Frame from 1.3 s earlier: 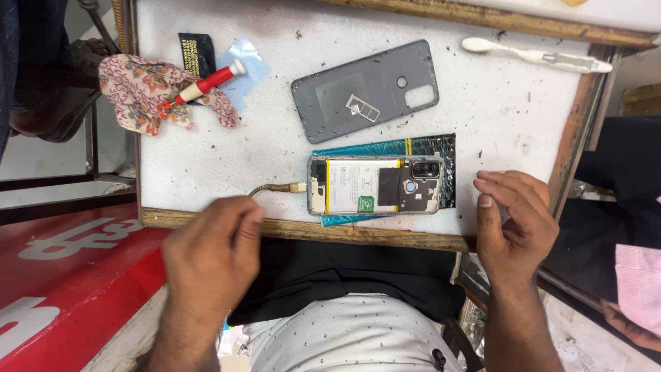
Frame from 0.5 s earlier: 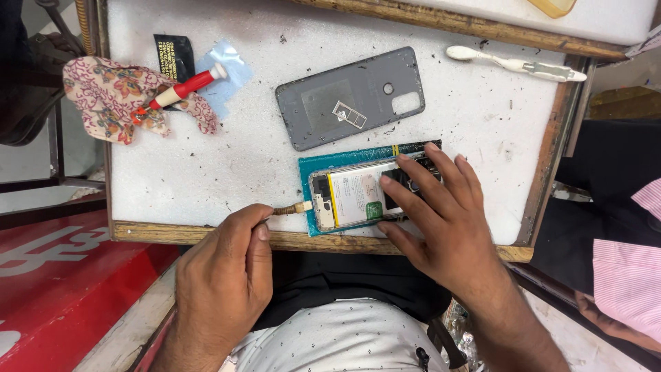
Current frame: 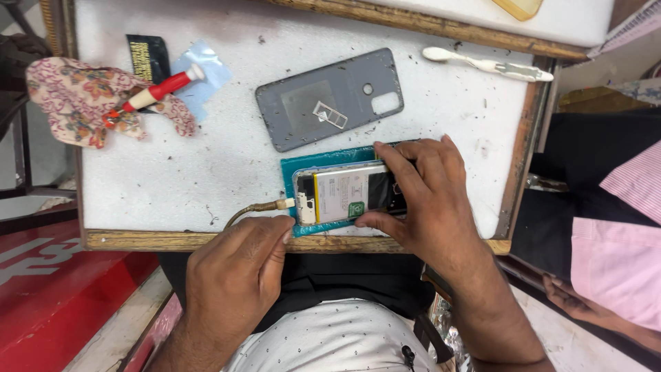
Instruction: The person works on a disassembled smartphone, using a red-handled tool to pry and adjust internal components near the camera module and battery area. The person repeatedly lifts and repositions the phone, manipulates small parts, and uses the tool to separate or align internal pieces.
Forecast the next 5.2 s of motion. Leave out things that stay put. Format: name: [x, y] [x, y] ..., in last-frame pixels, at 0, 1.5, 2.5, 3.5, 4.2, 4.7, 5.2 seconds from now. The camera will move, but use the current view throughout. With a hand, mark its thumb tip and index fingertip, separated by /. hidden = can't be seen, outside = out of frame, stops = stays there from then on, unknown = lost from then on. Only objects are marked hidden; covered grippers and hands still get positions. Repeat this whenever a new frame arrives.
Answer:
opened smartphone: [359, 192] [360, 186] [372, 176] [369, 189] [334, 172] [350, 183] [342, 176]
left hand: [283, 237]/[284, 221] [350, 201]/[348, 187] [362, 242]/[333, 140] [345, 229]/[342, 173] [308, 209]/[305, 174] [314, 216]/[342, 195] [311, 234]/[312, 197]
right hand: [359, 227]/[377, 150] [374, 198]/[390, 175] [418, 201]/[445, 146] [387, 222]/[400, 176] [367, 226]/[385, 201] [440, 203]/[434, 196] [400, 201]/[415, 167]

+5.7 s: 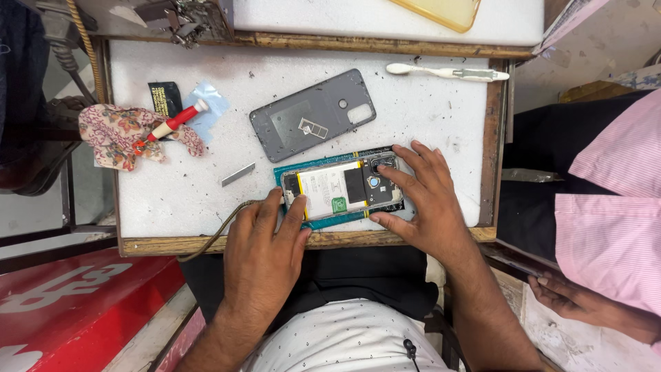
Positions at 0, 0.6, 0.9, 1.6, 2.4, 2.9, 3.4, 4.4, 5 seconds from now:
braided charging cable: [220, 230] [205, 226] [207, 213] [184, 195] stops
left hand: [310, 234]/[300, 199] [123, 253]/[117, 241] [163, 224]/[158, 200] [315, 226]/[301, 179] [261, 200]/[254, 188] [285, 207]/[274, 200] [235, 171]/[226, 166] [279, 217]/[274, 206] [285, 214]/[280, 219]
right hand: [370, 224]/[380, 169] [370, 222]/[384, 163] [369, 221]/[387, 157] [370, 228]/[386, 166] [389, 205]/[390, 175] [322, 233]/[310, 204] [312, 236]/[302, 198] [306, 227]/[296, 200] [309, 224]/[296, 199]

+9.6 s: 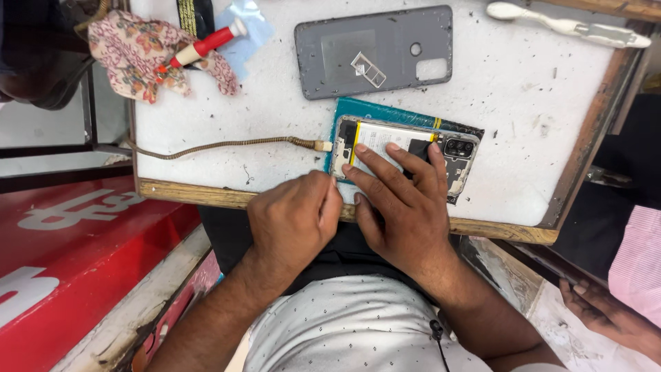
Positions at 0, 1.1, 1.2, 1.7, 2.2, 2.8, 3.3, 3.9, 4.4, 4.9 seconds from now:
left hand: [335, 178]/[325, 186] [306, 167]/[301, 161] [285, 167]/[281, 154] [333, 174]/[325, 167] [329, 168]/[322, 169] [328, 171]/[323, 164] [327, 172]/[322, 164] [329, 170]/[324, 167] [333, 184]/[323, 171] [323, 186]/[314, 188]

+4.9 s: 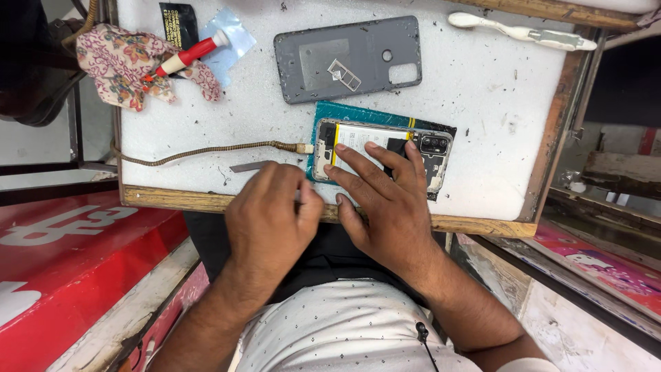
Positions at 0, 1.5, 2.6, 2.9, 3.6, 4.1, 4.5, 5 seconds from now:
left hand: [307, 183]/[297, 185] [312, 178]/[309, 162] [318, 162]/[318, 150] [317, 157]/[320, 151] [324, 160]/[321, 152] [316, 157]/[315, 147] [322, 163]/[318, 156] [330, 153]/[327, 145]
right hand: [341, 200]/[329, 169] [354, 190]/[377, 133] [363, 182]/[338, 147] [362, 182]/[339, 147] [363, 185]/[339, 149] [360, 182]/[338, 146] stops

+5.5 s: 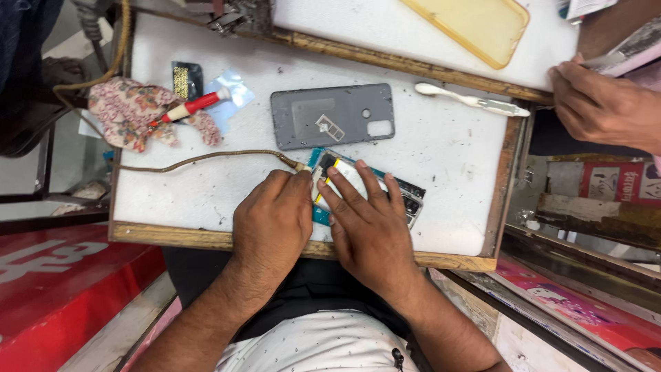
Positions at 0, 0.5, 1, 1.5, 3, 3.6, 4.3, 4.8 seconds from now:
left hand: [308, 192]/[308, 175] [301, 204]/[297, 192] [306, 198]/[304, 189] [305, 208]/[302, 197] [317, 206]/[310, 198] [309, 204]/[305, 198] [366, 295]/[365, 286] [367, 236]/[370, 225]
right hand: [336, 220]/[320, 184] [325, 219]/[316, 179] [328, 218]/[321, 179] [326, 216]/[319, 178] [322, 217]/[315, 179] [327, 221]/[321, 181] [370, 291]/[381, 278] [429, 230]/[439, 223]

